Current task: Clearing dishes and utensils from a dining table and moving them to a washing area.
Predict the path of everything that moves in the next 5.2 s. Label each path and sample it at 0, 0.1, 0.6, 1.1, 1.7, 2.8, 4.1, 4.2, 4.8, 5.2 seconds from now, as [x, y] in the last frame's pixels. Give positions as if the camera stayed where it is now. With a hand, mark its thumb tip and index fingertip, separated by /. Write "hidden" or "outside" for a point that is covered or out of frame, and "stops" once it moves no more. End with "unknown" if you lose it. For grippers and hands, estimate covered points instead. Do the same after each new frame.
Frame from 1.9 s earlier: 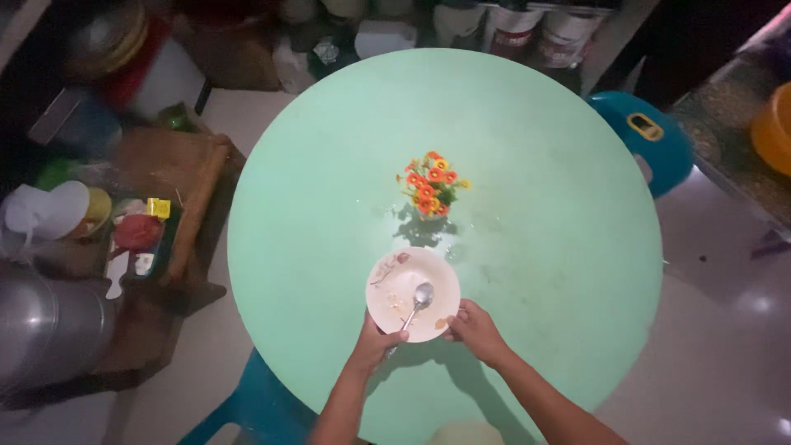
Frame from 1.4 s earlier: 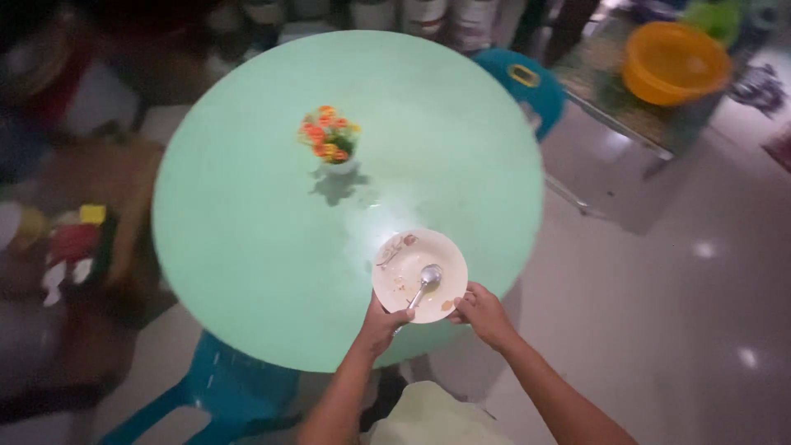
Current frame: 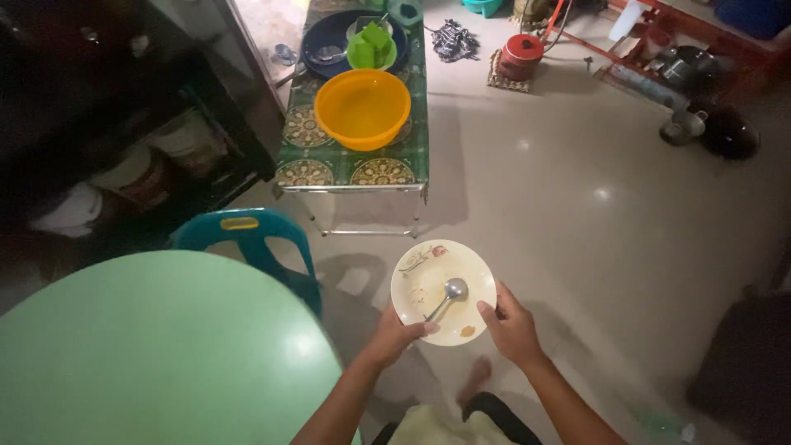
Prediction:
cream floral bowl: [444, 292] [451, 265] [469, 142] [465, 61] outside outside outside [294, 3] [294, 14] [294, 13]
metal spoon: [446, 299] [453, 272] [471, 148] [467, 66] [443, 4] outside [297, 4] [297, 8] [296, 19] [297, 18]
left hand: [431, 327]/[418, 281] [441, 302]/[432, 265] [461, 166]/[442, 148] [460, 74]/[443, 61] [435, 20]/[416, 8] outside [301, 3]/[286, 15] [299, 7]/[288, 21] [293, 16]/[294, 36] [296, 16]/[296, 43]
right hand: [481, 303]/[489, 277] [486, 279]/[493, 254] [498, 161]/[501, 144] [499, 89]/[498, 76] [474, 22]/[473, 12] outside [309, 2]/[302, 5] [309, 6]/[303, 10] [303, 12]/[302, 16] [303, 8]/[303, 14]

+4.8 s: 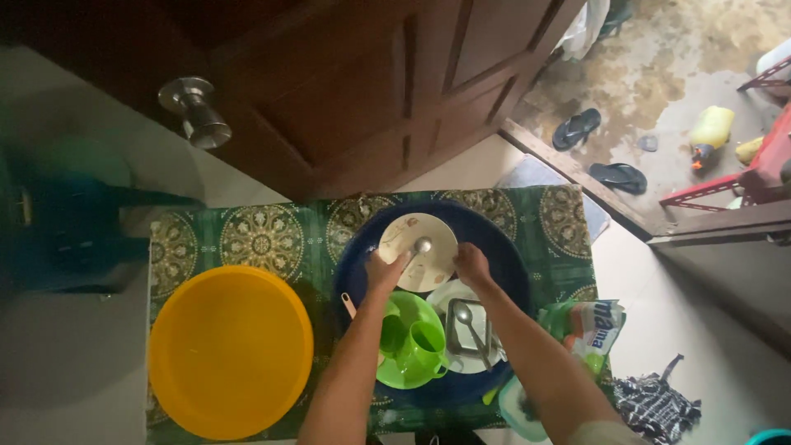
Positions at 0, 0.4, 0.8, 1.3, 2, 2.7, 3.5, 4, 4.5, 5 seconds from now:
left hand: [407, 254]/[387, 252] [415, 255]/[390, 251] [411, 296]/[382, 268] outside/[269, 438] outside outside outside outside outside outside
right hand: [455, 255]/[453, 252] [462, 253]/[459, 253] [457, 265]/[461, 262] [305, 439]/[305, 404] outside outside outside outside outside outside

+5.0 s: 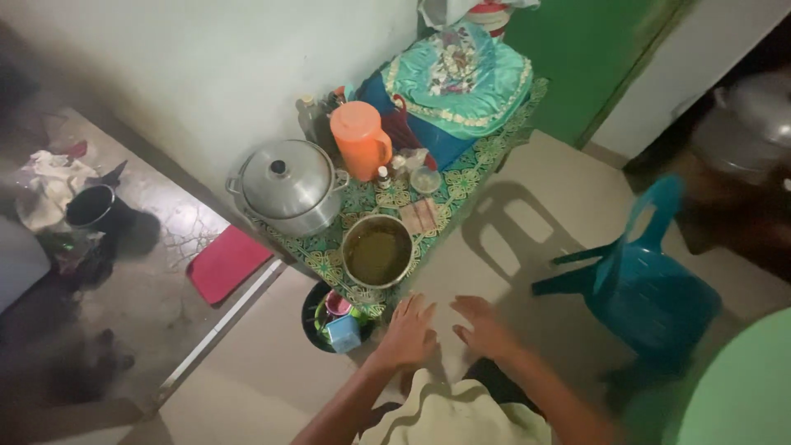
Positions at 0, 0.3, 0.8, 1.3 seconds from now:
left hand: [434, 337]/[432, 302] [408, 281]/[407, 249] [409, 254]/[400, 222] [419, 227]/[408, 202]
right hand: [457, 330]/[454, 306] [429, 260]/[424, 240] [405, 200]/[402, 188] [406, 178]/[407, 174]

